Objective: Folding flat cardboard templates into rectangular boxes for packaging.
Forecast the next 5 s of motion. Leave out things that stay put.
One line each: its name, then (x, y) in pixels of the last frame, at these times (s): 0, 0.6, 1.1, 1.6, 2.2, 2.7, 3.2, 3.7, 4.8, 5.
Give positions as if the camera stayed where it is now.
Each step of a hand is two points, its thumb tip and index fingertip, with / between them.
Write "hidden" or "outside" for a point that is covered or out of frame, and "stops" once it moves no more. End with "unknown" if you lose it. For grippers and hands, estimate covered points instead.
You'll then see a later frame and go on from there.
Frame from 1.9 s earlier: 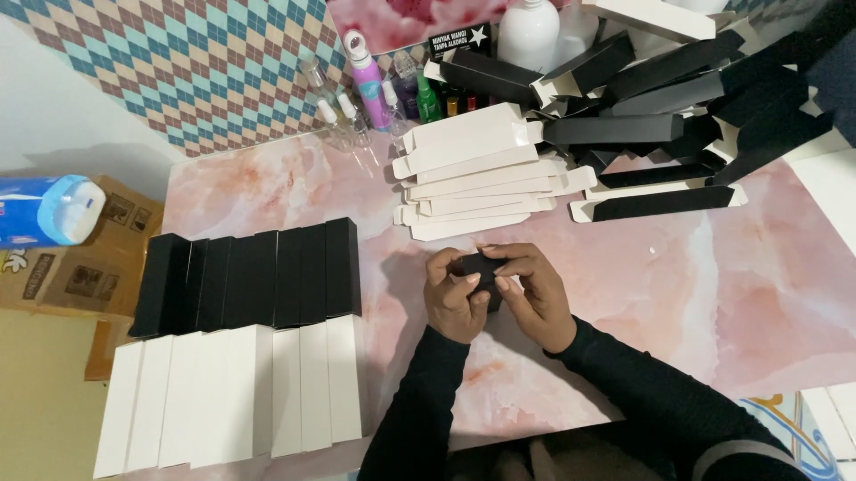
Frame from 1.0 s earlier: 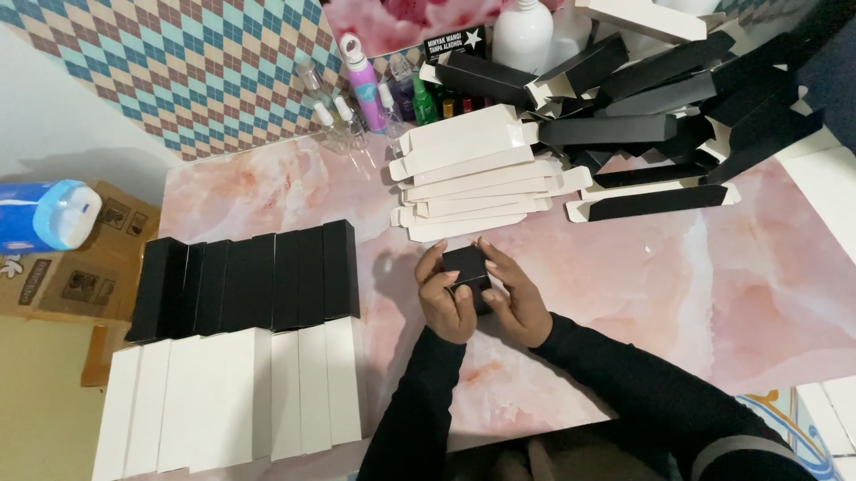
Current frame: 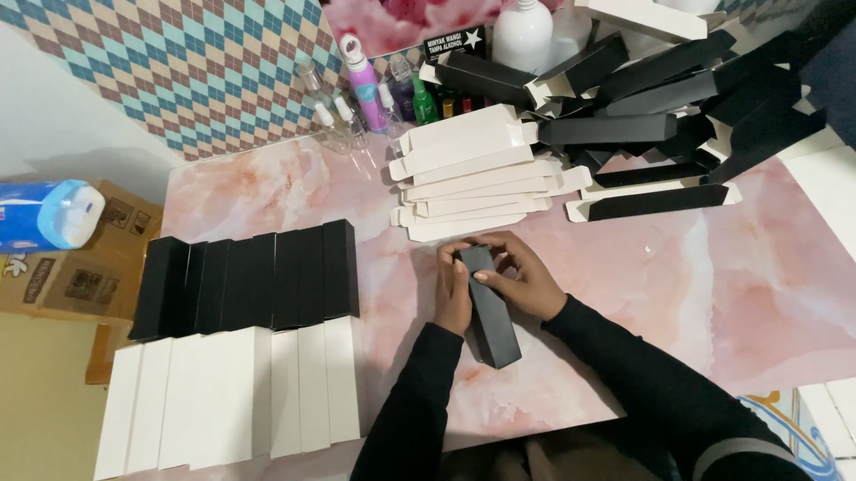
black cardboard box: (487, 306) (458, 287) (439, 275) (440, 258) (445, 258) (452, 270) (469, 289) (472, 290) (479, 304) (479, 300)
left hand: (456, 258)/(466, 254) (412, 250)/(420, 244) (386, 248)/(397, 247) (396, 241)/(396, 245) (405, 237)/(406, 244) (422, 239)/(418, 230) (457, 250)/(447, 236) (458, 249)/(447, 234) (485, 367)/(477, 305) (489, 359)/(462, 312)
right hand: (476, 272)/(476, 235) (473, 286)/(465, 244) (486, 324)/(462, 278) (483, 293)/(474, 263) (484, 289)/(475, 269) (475, 327)/(477, 291) (476, 353)/(469, 308) (472, 294)/(482, 271) (481, 278)/(481, 245) (482, 267)/(482, 242)

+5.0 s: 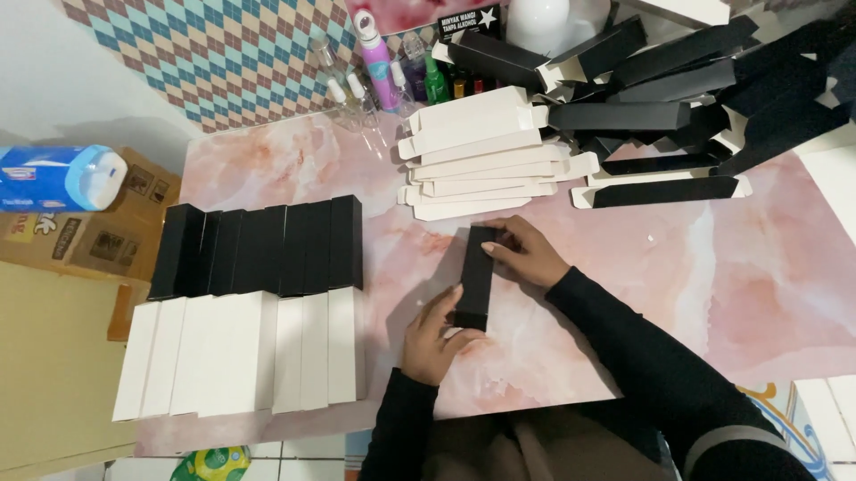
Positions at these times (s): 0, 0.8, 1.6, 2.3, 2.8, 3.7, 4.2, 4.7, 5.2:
black cardboard box: (476, 278) (478, 278) (467, 287) (486, 317) (482, 313) (477, 297) stops
left hand: (482, 334)/(458, 287) (487, 299)/(456, 262) (478, 309)/(466, 302) (463, 274)/(452, 256) (479, 306)/(457, 265) (479, 355)/(474, 307) (478, 354)/(479, 311) (492, 359)/(483, 312) (488, 354)/(477, 307)
right hand: (482, 246)/(484, 223) (504, 283)/(489, 254) (481, 305)/(474, 291) (464, 269)/(456, 248) (464, 266)/(461, 252) (463, 292)/(464, 229) (477, 242)/(481, 221) (473, 292)/(465, 233) (485, 234)/(476, 230)

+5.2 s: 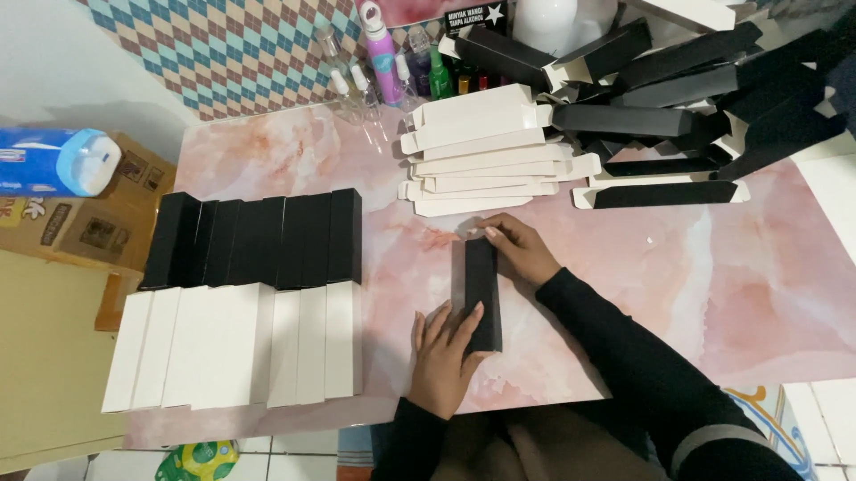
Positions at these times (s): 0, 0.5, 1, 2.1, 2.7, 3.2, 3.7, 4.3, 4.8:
black cardboard box: (481, 294) (479, 295) (477, 290) (472, 295) (471, 289) (458, 291) (273, 214) (210, 229) (194, 231)
left hand: (489, 351)/(479, 305) (488, 350)/(471, 298) (481, 346)/(467, 297) (481, 348)/(484, 310) (496, 348)/(478, 313) (465, 353)/(453, 318) (259, 293)/(257, 244) (192, 269)/(187, 234) (199, 268)/(170, 225)
right hand: (488, 232)/(479, 228) (471, 299)/(469, 240) (490, 229)/(493, 222) (461, 255)/(443, 243) (469, 258)/(459, 224) (460, 322)/(463, 274) (256, 264)/(264, 214) (188, 247)/(204, 223) (187, 257)/(181, 245)

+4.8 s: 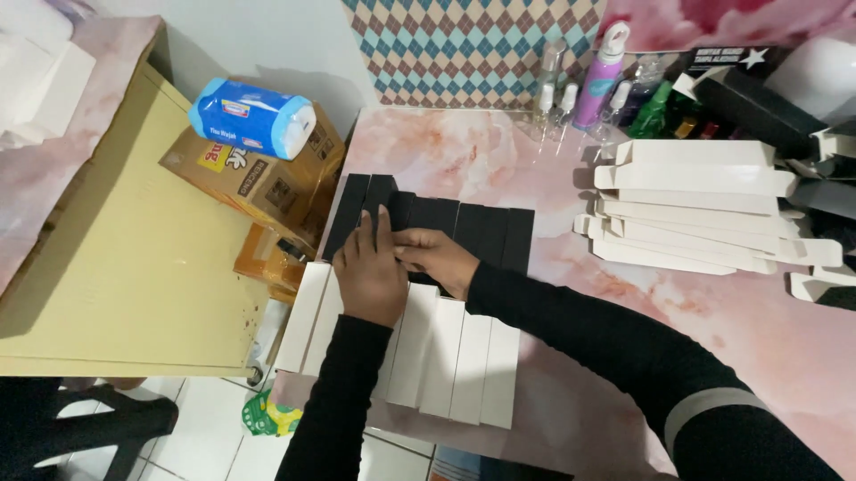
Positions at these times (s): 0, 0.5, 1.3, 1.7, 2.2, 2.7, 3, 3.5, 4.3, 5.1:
white cardboard box template: (693, 167) (693, 167) (693, 167) (693, 167) (701, 171) (680, 312) (660, 359) (654, 367) (659, 365) (668, 372)
left hand: (396, 262)/(386, 216) (643, 356)/(693, 327) (750, 392)/(783, 364) (722, 271)/(711, 231) (708, 230)/(686, 200) (694, 315)/(648, 274) (679, 359)/(657, 310) (675, 363)/(668, 324) (678, 359)/(666, 322) (688, 362)/(652, 304)
right hand: (395, 252)/(386, 236) (622, 349)/(612, 339) (731, 377)/(721, 359) (716, 276)/(719, 268) (716, 207)/(707, 202) (705, 315)/(714, 293) (676, 361)/(687, 347) (681, 332)/(685, 324) (686, 396)/(696, 396) (684, 357)/(685, 330)

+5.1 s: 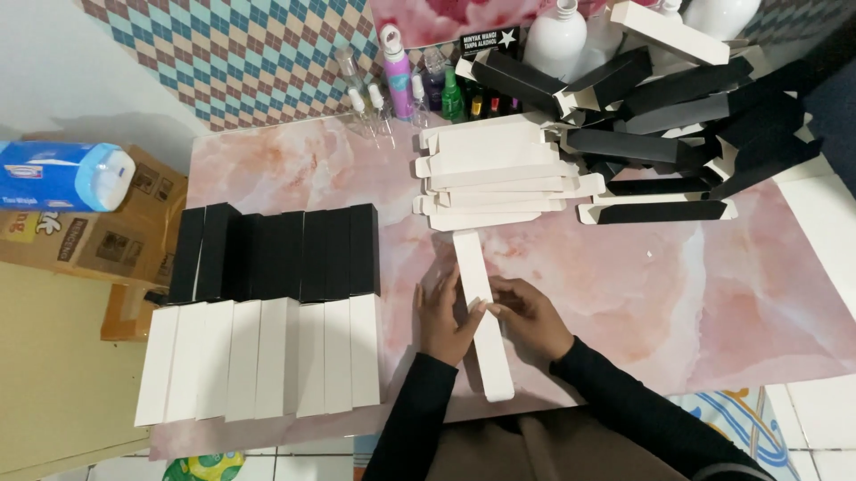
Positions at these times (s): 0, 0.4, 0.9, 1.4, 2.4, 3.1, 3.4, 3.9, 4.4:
white cardboard box template: (483, 315) (477, 310) (474, 306) (466, 308) (483, 329) (484, 325) (484, 325) (483, 327) (479, 320)
left hand: (487, 304)/(457, 263) (470, 299)/(449, 264) (471, 303)/(464, 277) (443, 296)/(433, 269) (483, 299)/(484, 278) (491, 303)/(487, 276) (492, 305)/(487, 276) (492, 306)/(487, 277) (486, 300)/(462, 264)
right hand: (483, 301)/(485, 278) (486, 277)/(494, 251) (464, 298)/(464, 262) (461, 311)/(462, 286) (496, 305)/(506, 299) (503, 278)/(508, 274) (512, 311)/(516, 309) (525, 373)/(527, 370) (495, 315)/(499, 276)

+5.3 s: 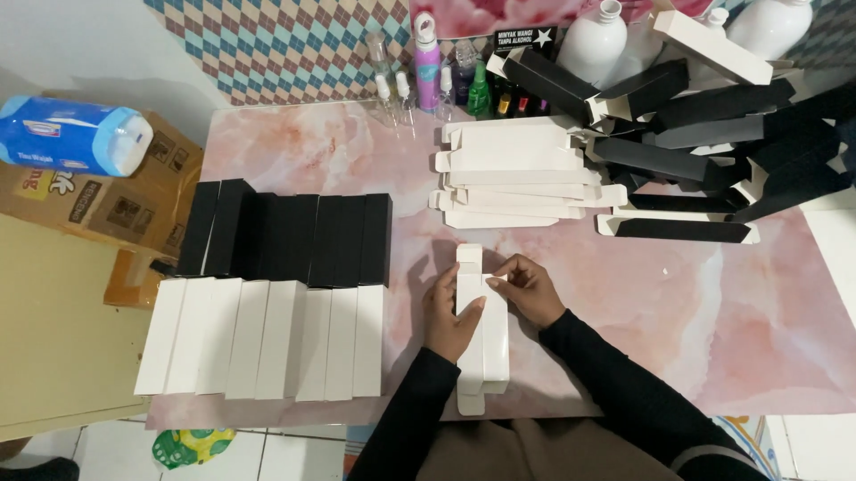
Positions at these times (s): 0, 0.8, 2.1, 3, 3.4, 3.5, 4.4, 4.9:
white cardboard box template: (481, 330) (485, 334) (483, 331) (493, 336) (492, 335) (493, 334) (485, 335) (470, 315)
left hand: (482, 299)/(458, 263) (474, 299)/(455, 265) (481, 295)/(471, 288) (486, 295)/(470, 275) (487, 296)/(472, 273) (487, 296)/(474, 273) (475, 293)/(459, 272) (447, 284)/(425, 263)
right hand: (489, 278)/(495, 273) (489, 284)/(490, 272) (493, 277)/(490, 275) (488, 281)/(486, 287) (482, 279)/(480, 287) (482, 279)/(481, 287) (500, 273)/(500, 282) (490, 297)/(492, 295)

